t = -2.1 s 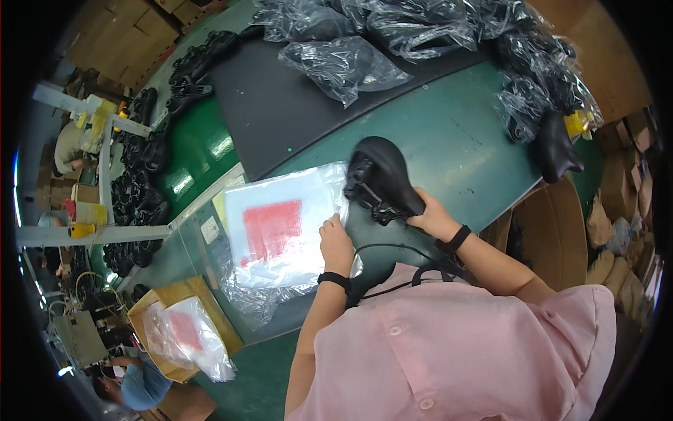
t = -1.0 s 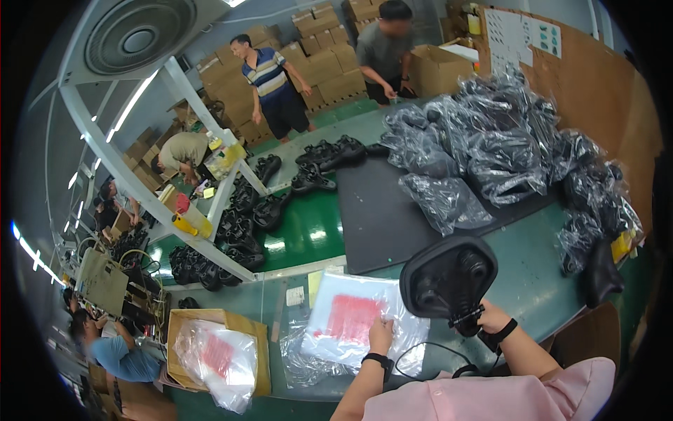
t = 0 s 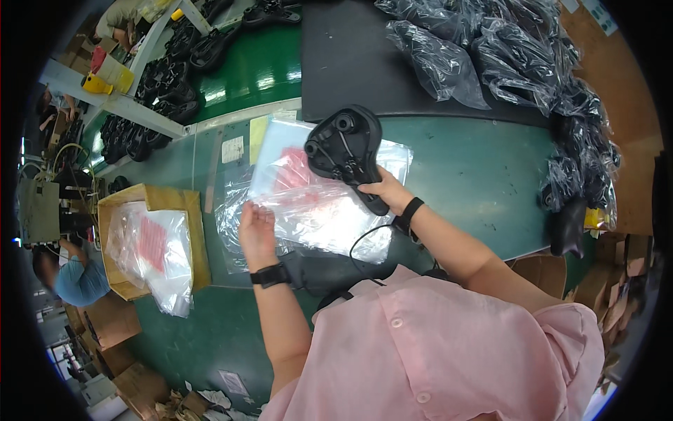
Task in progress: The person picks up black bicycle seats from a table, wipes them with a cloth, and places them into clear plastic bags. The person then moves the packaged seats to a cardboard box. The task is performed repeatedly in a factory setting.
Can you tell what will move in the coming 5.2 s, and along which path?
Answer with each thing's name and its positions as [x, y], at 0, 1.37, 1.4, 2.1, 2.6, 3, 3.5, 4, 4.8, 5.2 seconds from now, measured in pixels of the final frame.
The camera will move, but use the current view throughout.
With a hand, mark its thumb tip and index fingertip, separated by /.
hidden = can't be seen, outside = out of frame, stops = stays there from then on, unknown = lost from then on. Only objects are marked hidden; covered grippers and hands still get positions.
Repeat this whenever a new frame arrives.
black bicycle seat: [346, 151] [460, 39] [482, 4] hidden hidden hidden hidden hidden hidden hidden
clear plastic bag: [310, 214] [458, 44] [479, 9] hidden hidden hidden hidden hidden hidden hidden
black bicycle seat: [173, 111] [173, 111] [173, 111] [163, 110] [154, 84] [244, 120] [421, 257] [451, 188] [592, 189] [626, 168]
left hand: [257, 200]/[261, 200] [359, 205]/[359, 183] [337, 200]/[336, 181] [297, 205]/[300, 198] [292, 198]/[294, 191] [358, 187]/[343, 138] [286, 165]/[323, 149] [372, 205]/[359, 189] [399, 231]/[394, 216] [375, 219]/[370, 195]
right hand: [360, 189]/[359, 171] [473, 39]/[453, 36] [489, 19]/[462, 14] [192, 117]/[188, 102] [206, 54]/[217, 59] [343, 135]/[324, 164] [460, 274]/[413, 266] [447, 220]/[455, 197] [598, 236]/[599, 210] [613, 212]/[615, 198]

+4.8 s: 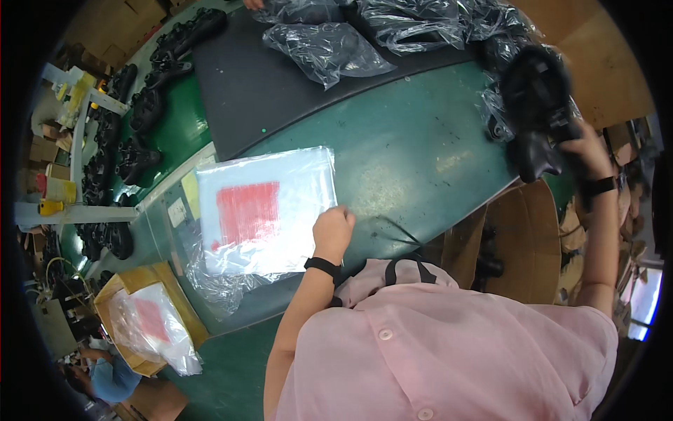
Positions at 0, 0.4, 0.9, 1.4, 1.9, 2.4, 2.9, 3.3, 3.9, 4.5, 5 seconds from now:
black bicycle seat: [538, 100] [568, 60] [299, 184] [280, 177] [244, 249] [266, 223] [334, 174] outside outside hidden hidden
clear plastic bag: [268, 214] [265, 212] [277, 228] [256, 238] [248, 248] [263, 228] [348, 185] outside outside hidden hidden
bagged bicycle seat: [505, 108] [505, 108] [505, 108] [505, 108] [505, 108] [505, 108] [505, 108] [505, 108] [505, 108] [506, 108] [438, 42]
left hand: [351, 225]/[342, 213] [323, 223]/[309, 203] [274, 217]/[278, 218] [208, 256]/[210, 252] [231, 237]/[238, 231] [274, 262]/[276, 252] [394, 272]/[402, 259] [348, 246]/[354, 236] [381, 134]/[376, 119] [480, 93]/[480, 93] outside
right hand: [566, 148]/[557, 119] [572, 116]/[568, 99] [336, 220]/[322, 203] [316, 207]/[310, 181] [316, 236]/[292, 216] [318, 240]/[308, 220] [329, 208]/[327, 195] [350, 10]/[355, 10] [562, 141]/[573, 135] [546, 116]/[556, 102] [545, 155]/[549, 160]

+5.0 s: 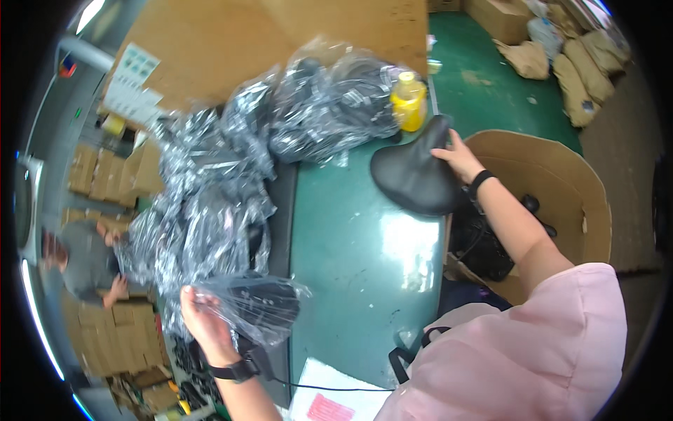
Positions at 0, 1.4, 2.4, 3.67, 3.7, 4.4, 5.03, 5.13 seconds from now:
wide black bicycle seat: [419, 172] [312, 310] stops
bagged bicycle seat: [252, 305] [252, 350] stops
bagged bicycle seat: [357, 100] [368, 102] [271, 292] hidden hidden hidden hidden hidden
bagged bicycle seat: hidden [306, 138] [306, 138] [265, 181] [261, 188] [193, 154] stops
bagged bicycle seat: [300, 89] [300, 89] [300, 89] [300, 89] [300, 89] [337, 116] [341, 176] [333, 189]
left hand: [186, 290]/[190, 290] [291, 299]/[287, 278] [268, 328]/[291, 309] [221, 208]/[193, 181] [217, 218]/[196, 192] [155, 183]/[151, 179] [298, 225]/[319, 224] [294, 250]/[311, 248]
right hand: [434, 149]/[445, 130] [373, 146]/[388, 130] [324, 266]/[312, 252] [183, 230]/[190, 225] [180, 240]/[188, 233] [355, 143]/[366, 118] [301, 220]/[305, 220] [303, 247]/[303, 246]

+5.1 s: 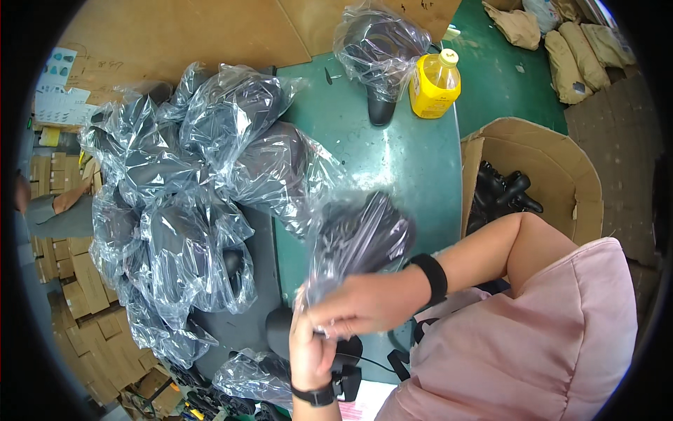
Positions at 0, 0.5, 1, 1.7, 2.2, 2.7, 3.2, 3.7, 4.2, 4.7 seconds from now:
bagged bicycle seat: [357, 240] [101, 275] [96, 234] hidden hidden hidden hidden hidden hidden hidden
bagged bicycle seat: [282, 171] [282, 171] [277, 216] [113, 300] [107, 265] hidden hidden hidden hidden hidden
bagged bicycle seat: [236, 111] [236, 111] [236, 111] [251, 115] [228, 144] [278, 372] [86, 302] hidden hidden hidden
bagged bicycle seat: [379, 53] [379, 53] [379, 53] [379, 53] [379, 53] [379, 53] [379, 48] [384, 52] [365, 59] [315, 102]
left hand: [298, 303]/[316, 289] [120, 333]/[112, 313] [315, 289]/[264, 247] [62, 326]/[64, 313] [103, 292]/[90, 287] [233, 346]/[229, 335] [78, 335]/[78, 335] [231, 321]/[217, 306] [304, 332]/[297, 319] [310, 313]/[291, 296]
right hand: [328, 330]/[323, 324] [330, 200]/[333, 184] [281, 290]/[279, 292] [256, 169]/[234, 158] [221, 149]/[228, 149] [225, 315]/[211, 307] [357, 73]/[363, 34] [374, 103]/[380, 61] [351, 105]/[373, 97] [324, 130]/[317, 133]

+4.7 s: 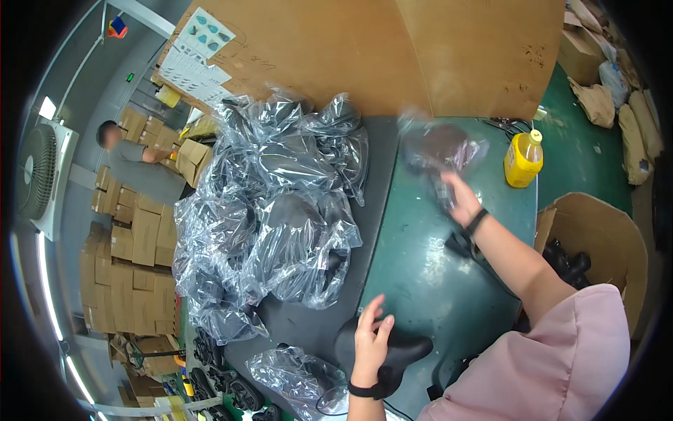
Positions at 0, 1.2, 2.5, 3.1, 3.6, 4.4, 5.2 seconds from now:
wide black bicycle seat: [384, 356] [384, 356] [400, 320] [446, 136] [456, 151] stops
bagged bicycle seat: [440, 153] outside [269, 318] [262, 325] stops
left hand: [393, 317]/[381, 299] outside [247, 315]/[249, 307] [286, 406]/[263, 394] outside outside outside
right hand: [442, 177]/[435, 178] [266, 402]/[278, 406] [436, 336]/[440, 298] [472, 134]/[479, 135] [411, 280]/[407, 275] outside outside

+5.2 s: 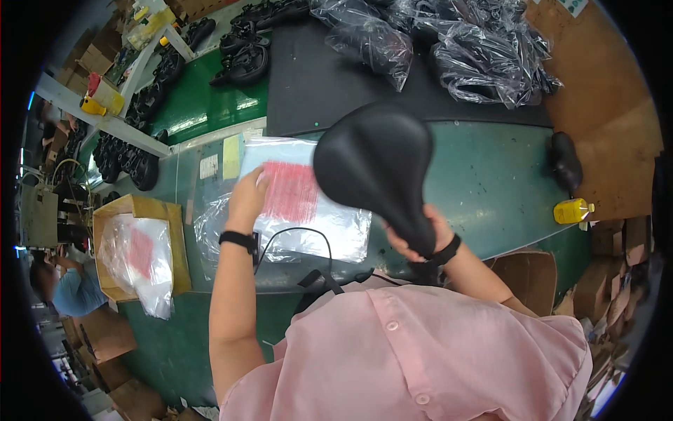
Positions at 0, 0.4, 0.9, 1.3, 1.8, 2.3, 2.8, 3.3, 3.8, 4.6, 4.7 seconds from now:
black bicycle seat: [376, 168] [415, 168] [399, 178] [402, 181] [404, 181] [346, 173] [331, 182] [345, 172] [264, 155] [247, 204] [246, 211]
clear plastic bag: hidden hidden hidden hidden hidden [249, 201] [244, 199] [256, 200] [247, 205] [240, 211] [232, 213]
stack of clear bags with red print: [305, 200] [304, 197] [289, 193] [292, 199] [267, 194] [247, 200] stops
left hand: [270, 178]/[264, 166] [284, 212]/[273, 191] [326, 221]/[313, 193] [251, 195]/[224, 188] [215, 204]/[205, 198] [300, 217]/[271, 197] [305, 202]/[299, 194] [271, 197]/[274, 207] [281, 198]/[283, 194] [213, 207]/[219, 204] [201, 202]/[212, 200]
right hand: [428, 202]/[387, 226] [428, 209]/[445, 188] [403, 222]/[424, 200] [404, 222]/[419, 202] [410, 214]/[411, 205] [364, 213]/[374, 188] [361, 219]/[363, 193] [366, 213]/[372, 189] [284, 196]/[282, 181] [289, 212]/[276, 190] [292, 209]/[277, 195]

